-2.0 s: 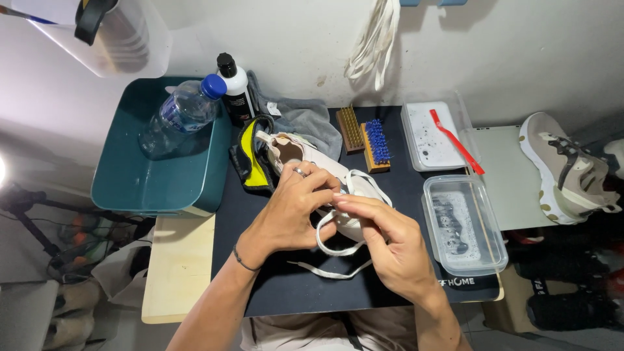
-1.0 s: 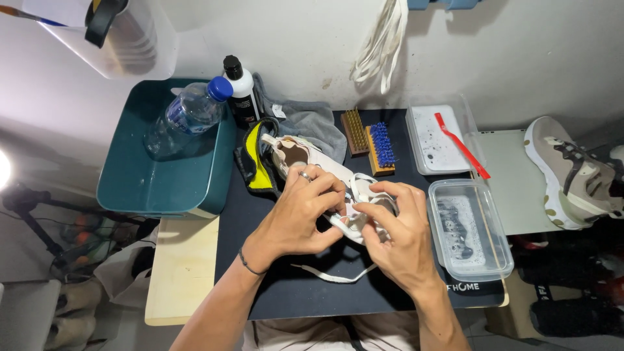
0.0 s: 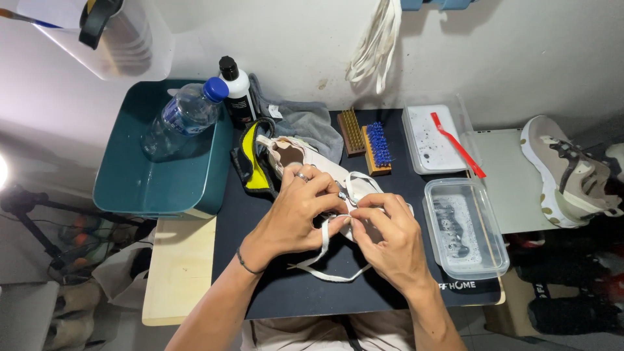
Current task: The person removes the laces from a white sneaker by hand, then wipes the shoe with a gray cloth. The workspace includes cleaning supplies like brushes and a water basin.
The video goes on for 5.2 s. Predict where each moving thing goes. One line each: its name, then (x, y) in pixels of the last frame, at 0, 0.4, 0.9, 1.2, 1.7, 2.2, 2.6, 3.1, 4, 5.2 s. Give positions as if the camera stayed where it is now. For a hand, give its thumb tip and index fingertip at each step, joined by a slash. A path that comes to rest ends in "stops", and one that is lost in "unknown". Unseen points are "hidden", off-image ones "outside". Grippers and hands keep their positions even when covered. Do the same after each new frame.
white shoelace: (341, 220) (354, 219) (359, 217) (353, 223) (355, 223) (366, 212) (354, 220) (361, 217) (362, 225) (365, 229)
left hand: (348, 218)/(338, 214) (349, 224)/(338, 218) (352, 223)/(340, 221) (351, 221)/(341, 220) (351, 222)/(344, 220) (349, 221)/(340, 221) (351, 217)/(340, 218) (351, 206)/(347, 207) (362, 221)/(362, 220) (358, 205)/(347, 200)
right hand: (355, 216)/(353, 215) (389, 205)/(377, 204) (385, 207)/(383, 222) (360, 219)/(356, 212) (364, 221)/(357, 212) (389, 202)/(381, 197) (360, 215)/(363, 219) (363, 226)/(372, 234) (366, 213)/(360, 214) (368, 213)/(371, 204)

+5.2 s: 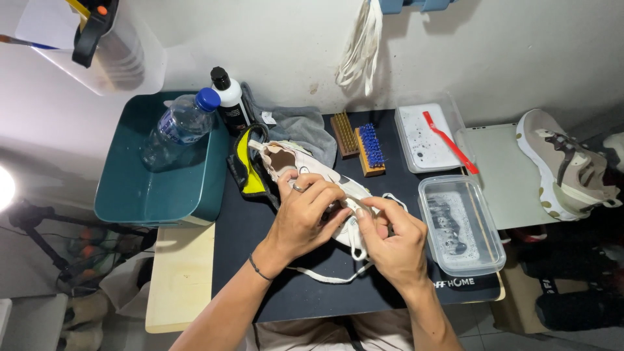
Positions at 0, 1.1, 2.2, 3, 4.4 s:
white shoelace: (358, 229) (354, 222) (352, 217) (359, 220) (347, 210)
right hand: (360, 213)/(363, 204) (358, 215)/(356, 213) (357, 213)/(361, 219) (359, 210)/(369, 214) (355, 210)/(354, 208)

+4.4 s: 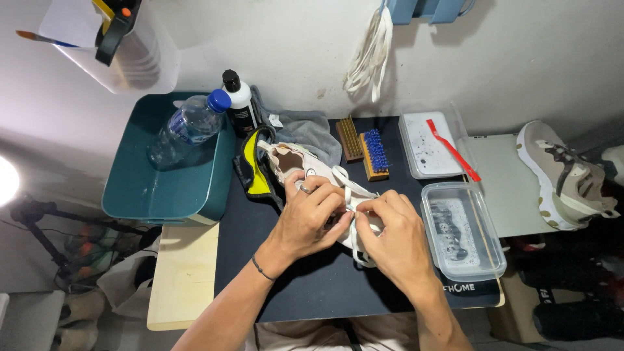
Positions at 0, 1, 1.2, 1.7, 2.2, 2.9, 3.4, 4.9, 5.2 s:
white shoelace: (353, 213) (362, 222) stops
left hand: (350, 209)/(338, 213) (353, 210)/(342, 211) (353, 207)/(353, 203) (353, 211)/(355, 201) (350, 210)/(352, 202) (353, 210)/(357, 203) (352, 211)/(355, 204) (356, 226)/(347, 218) (353, 228)/(340, 224)
right hand: (360, 213)/(360, 211) (373, 215)/(370, 223) (364, 217)/(359, 210) (369, 212)/(369, 220) (364, 206)/(359, 204) (368, 209)/(369, 213) (370, 212)/(369, 202) (367, 213)/(368, 219) (369, 207)/(369, 213)

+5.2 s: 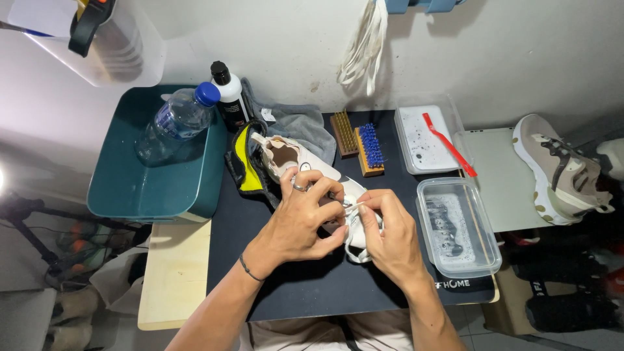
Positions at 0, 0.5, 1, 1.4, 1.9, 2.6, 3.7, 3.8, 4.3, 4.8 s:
white shoelace: (354, 216) (356, 213) (353, 216) (359, 210) (346, 219) (343, 215) (348, 218) (355, 217) (349, 241) (348, 226)
left hand: (347, 226)/(334, 222) (342, 225)/(329, 223) (345, 227)/(332, 223) (341, 227)/(323, 226) (338, 223)/(318, 225) (334, 215)/(318, 223) (338, 221)/(324, 226) (337, 222)/(324, 227) (343, 217)/(333, 221) (340, 223)/(329, 225)
right hand: (363, 204)/(363, 211) (368, 213)/(362, 205) (361, 219)/(364, 225) (372, 200)/(372, 205) (350, 219)/(352, 223) (351, 219)/(345, 216) (352, 220)/(352, 223) (360, 209)/(362, 214) (353, 220)/(351, 220) (376, 209)/(362, 195)

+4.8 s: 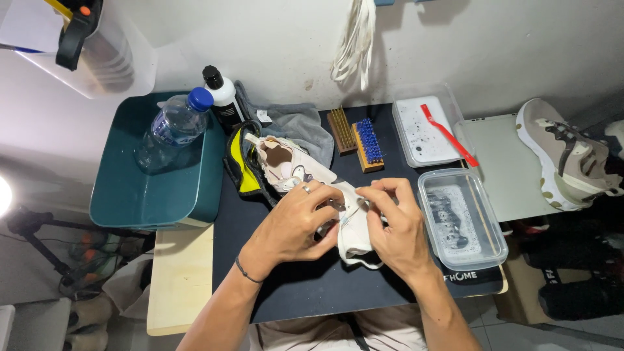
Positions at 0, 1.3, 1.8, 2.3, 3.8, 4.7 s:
white shoelace: (347, 224) (351, 214) (352, 217) (340, 228) (364, 217) (389, 220)
left hand: (338, 222)/(327, 224) (342, 223)/(329, 224) (343, 227)/(329, 224) (339, 227)/(330, 225) (345, 226)/(332, 225) (349, 239)/(336, 247)
right hand: (375, 205)/(360, 192) (375, 188)/(367, 185) (363, 202)/(362, 204) (354, 216)/(352, 216) (390, 197)/(375, 198) (404, 206)/(400, 200)

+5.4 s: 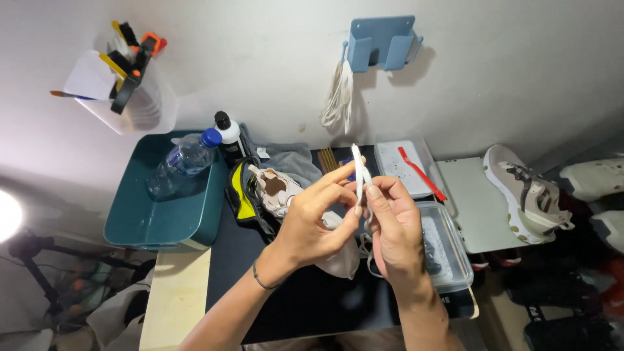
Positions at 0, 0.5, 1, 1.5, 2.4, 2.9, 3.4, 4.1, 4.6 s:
white shoelace: (364, 200) (368, 183) (367, 202) (377, 197) (357, 148) (359, 132) (356, 99) (325, 65) (319, 46)
left hand: (363, 208)/(358, 208) (364, 214)/(358, 208) (365, 143)/(384, 142) (346, 85)/(367, 89) (323, 153)/(322, 146) (355, 103)/(377, 102) (352, 108)/(370, 135) (337, 61)/(339, 67) (331, 31)/(329, 46)
right hand: (373, 189)/(367, 187) (371, 171)/(370, 170) (362, 158)/(360, 165) (361, 132)/(353, 124) (380, 98)/(370, 93) (367, 77)/(355, 76) (395, 67)/(392, 62) (353, 60)/(352, 61) (342, 24)/(349, 22)

